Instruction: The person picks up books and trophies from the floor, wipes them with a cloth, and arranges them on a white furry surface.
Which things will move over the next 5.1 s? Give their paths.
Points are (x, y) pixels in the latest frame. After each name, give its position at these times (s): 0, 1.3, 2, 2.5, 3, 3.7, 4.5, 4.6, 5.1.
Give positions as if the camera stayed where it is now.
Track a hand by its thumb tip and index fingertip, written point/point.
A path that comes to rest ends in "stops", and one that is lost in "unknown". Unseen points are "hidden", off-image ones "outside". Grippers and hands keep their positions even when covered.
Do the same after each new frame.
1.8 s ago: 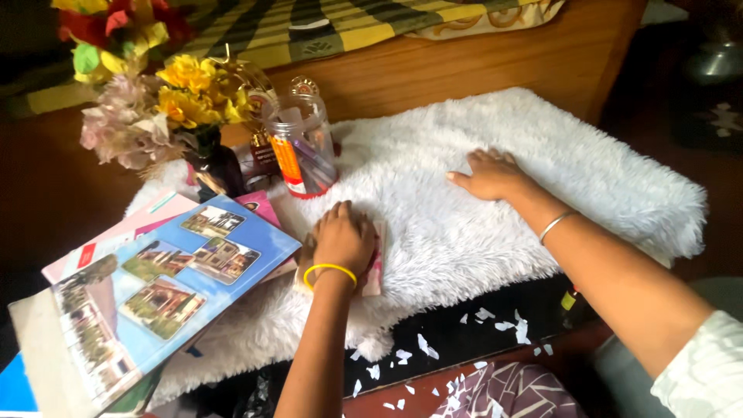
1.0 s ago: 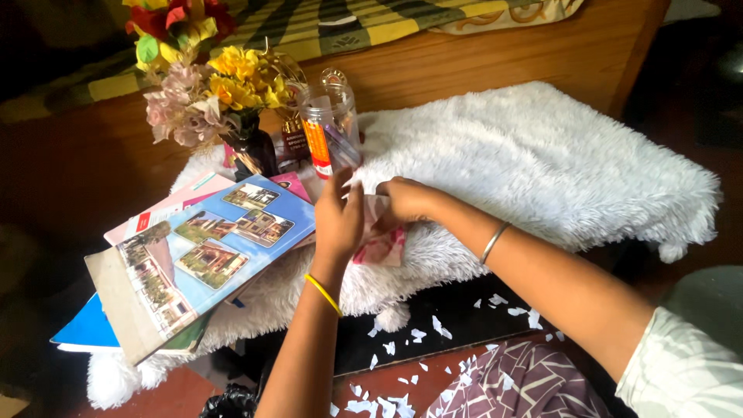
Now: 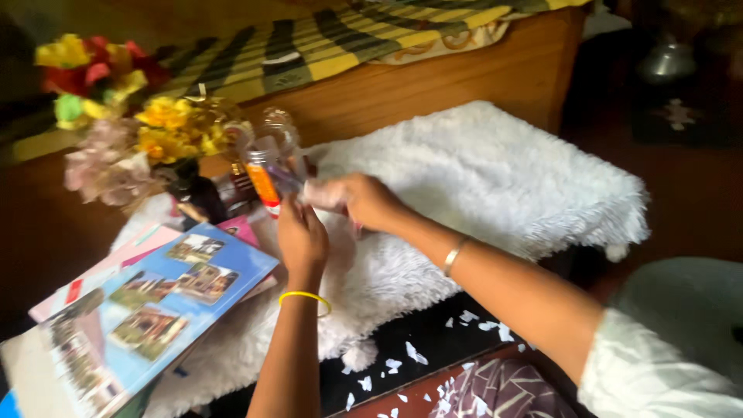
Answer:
white and pink cloth: (327, 197) (394, 115) (453, 77) (486, 107) (443, 149) (414, 204) (343, 264) (379, 252) (402, 176)
left hand: (305, 206)/(296, 196) (390, 170)/(371, 173) (407, 165)/(385, 154) (403, 166)/(382, 155) (400, 177)/(382, 166) (395, 226)/(381, 204) (360, 273)/(345, 244) (356, 273)/(343, 244) (347, 254)/(335, 239)
right hand: (340, 203)/(333, 185) (401, 116)/(392, 109) (447, 81)/(446, 77) (487, 113)/(476, 107) (457, 142)/(443, 143) (438, 211)/(409, 206) (378, 266)/(349, 258) (403, 260)/(378, 254) (434, 191)/(408, 176)

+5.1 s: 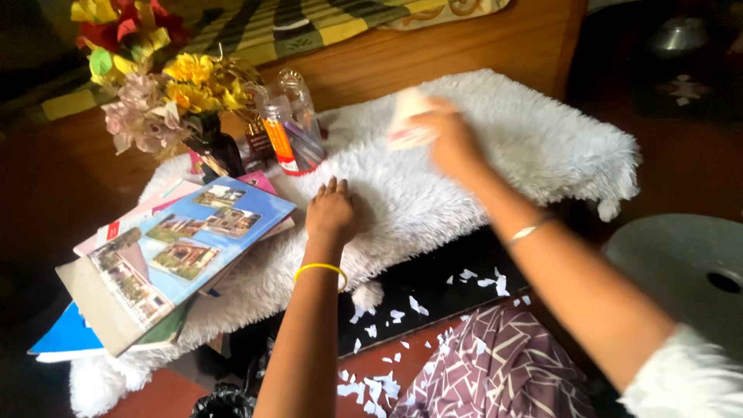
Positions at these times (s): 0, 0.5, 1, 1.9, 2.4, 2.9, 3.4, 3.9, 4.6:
white and pink cloth: (410, 120) (420, 148) (435, 153) stops
clear plastic jar of pens: (293, 134) (293, 134) (293, 134) (316, 109) (360, 83) (367, 85) (382, 83) (381, 78) (380, 88)
left hand: (356, 198)/(344, 186) (354, 198)/(332, 180) (345, 185)/(319, 163) (338, 185)/(312, 166) (353, 152)/(332, 140) (357, 152)/(333, 145) (360, 150)/(336, 143) (365, 149)/(340, 141) (310, 133)/(274, 139)
right hand: (439, 138)/(415, 124) (411, 158)/(412, 156) (355, 155)/(355, 119) (305, 138)/(335, 89) (340, 106)/(382, 68) (344, 106)/(386, 75) (362, 114)/(403, 79) (364, 101)/(400, 65) (231, 159)/(230, 119)

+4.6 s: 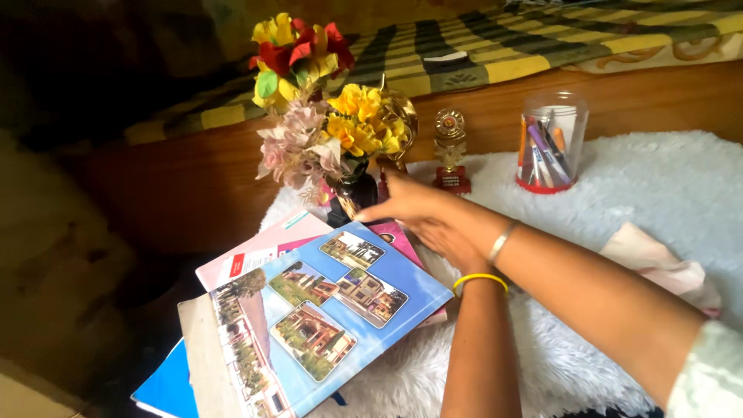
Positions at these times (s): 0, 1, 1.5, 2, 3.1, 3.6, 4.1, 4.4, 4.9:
black vase with yellow and pale pink flowers: (354, 186) (464, 151) (643, 124) (677, 124) (671, 135) (668, 134) (676, 132) (674, 132) (670, 130)
left hand: (463, 203)/(416, 201) (529, 229)/(508, 190) (539, 239)/(559, 186) (542, 239)/(549, 184) (542, 237)/(538, 186) (542, 235)/(537, 188) (540, 238)/(533, 191) (538, 239)/(527, 195) (584, 200)/(533, 178)
right hand: (363, 217)/(371, 169) (448, 170)/(466, 143) (625, 136)/(668, 93) (654, 135)/(698, 110) (646, 158)/(714, 133) (655, 167)/(700, 142) (657, 164)/(711, 144) (651, 171)/(701, 145) (652, 178)/(691, 154)

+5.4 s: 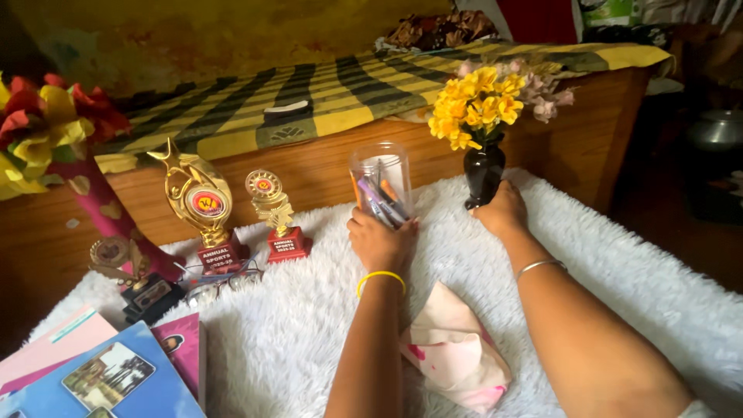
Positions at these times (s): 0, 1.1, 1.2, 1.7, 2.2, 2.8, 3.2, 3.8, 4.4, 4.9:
black vase with yellow and pale pink flowers: (484, 166) (477, 179) stops
small trophy with black base: (136, 281) (136, 281) (136, 281) (136, 281) (113, 284) (113, 269) (200, 226) (328, 220) (330, 214) (316, 232)
left hand: (417, 224)/(359, 213) (403, 235)/(368, 210) (390, 245)/(360, 215) (162, 276)/(162, 268) (119, 325)/(88, 316) (112, 328)/(89, 311) (115, 326)/(95, 314) (317, 292)/(299, 266) (337, 294)/(324, 274) (276, 396)/(276, 382)
right hand: (471, 212)/(495, 189) (411, 247)/(430, 238) (410, 247)/(428, 237) (347, 274)/(367, 267) (133, 307)/(152, 286) (104, 301)/(130, 266) (184, 258)/(210, 226) (317, 240)/(341, 219) (324, 240)/(352, 212) (264, 326)/(273, 318)

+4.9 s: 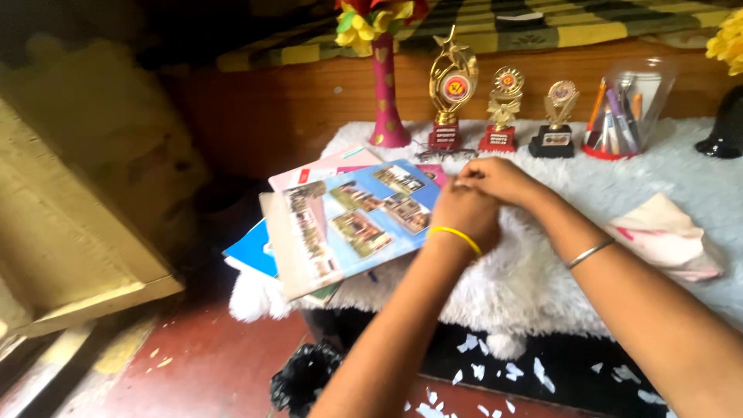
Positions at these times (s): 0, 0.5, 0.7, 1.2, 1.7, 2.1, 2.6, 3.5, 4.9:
magazine with blue back and maroon front cover: (354, 223) (326, 238) (327, 238) (325, 240) (344, 242) (418, 244) (400, 241) (539, 208) (725, 214)
left hand: (485, 219)/(479, 214) (264, 238)/(223, 232) (259, 241)/(249, 248) (260, 259)/(255, 251) (312, 297)/(260, 277) (316, 316)/(280, 304) (435, 294)/(421, 282) (492, 244)/(478, 208) outside/(684, 196)
right hand: (460, 183)/(462, 182) (393, 213)/(402, 223) (394, 213)/(400, 225) (406, 221)/(411, 217) (396, 247)/(393, 236) (471, 237)/(462, 232) (456, 350)/(439, 255) (631, 248)/(643, 213) outside

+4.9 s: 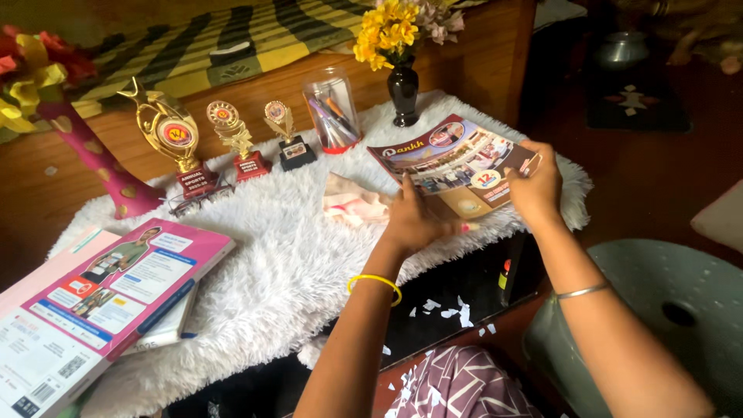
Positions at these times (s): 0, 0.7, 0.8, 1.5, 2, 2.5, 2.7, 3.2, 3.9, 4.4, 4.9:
white and pink cloth: (354, 202) (354, 202) (354, 202) (329, 208) (261, 228) stops
magazine with blue back and maroon front cover: (455, 170) (456, 167) (454, 168) (471, 157) (471, 157) (471, 157) (471, 157) (471, 157) (471, 157) hidden hidden
pink and white CBSE question bank book: (99, 308) (99, 308) (99, 308) (99, 308) (147, 290) (149, 285) (134, 275) (199, 179) (376, 183) (462, 174) (468, 168)
left hand: (464, 228)/(401, 172) (464, 217)/(408, 185) (463, 214)/(409, 186) (298, 253)/(292, 253) (147, 359)/(75, 334) (103, 358)/(104, 336) (77, 321)/(66, 315) (35, 279)/(7, 248) (323, 224)/(322, 226) (436, 204)/(425, 213) (461, 230)/(410, 180)
right hand: (508, 173)/(524, 147) (506, 174)/(527, 149) (503, 177)/(512, 162) (343, 215)/(338, 186) (177, 311)/(189, 303) (180, 305)/(192, 300) (176, 319)/(182, 301) (203, 251)/(215, 249) (401, 191)/(400, 181) (490, 164)/(489, 160) (495, 154)/(500, 142)

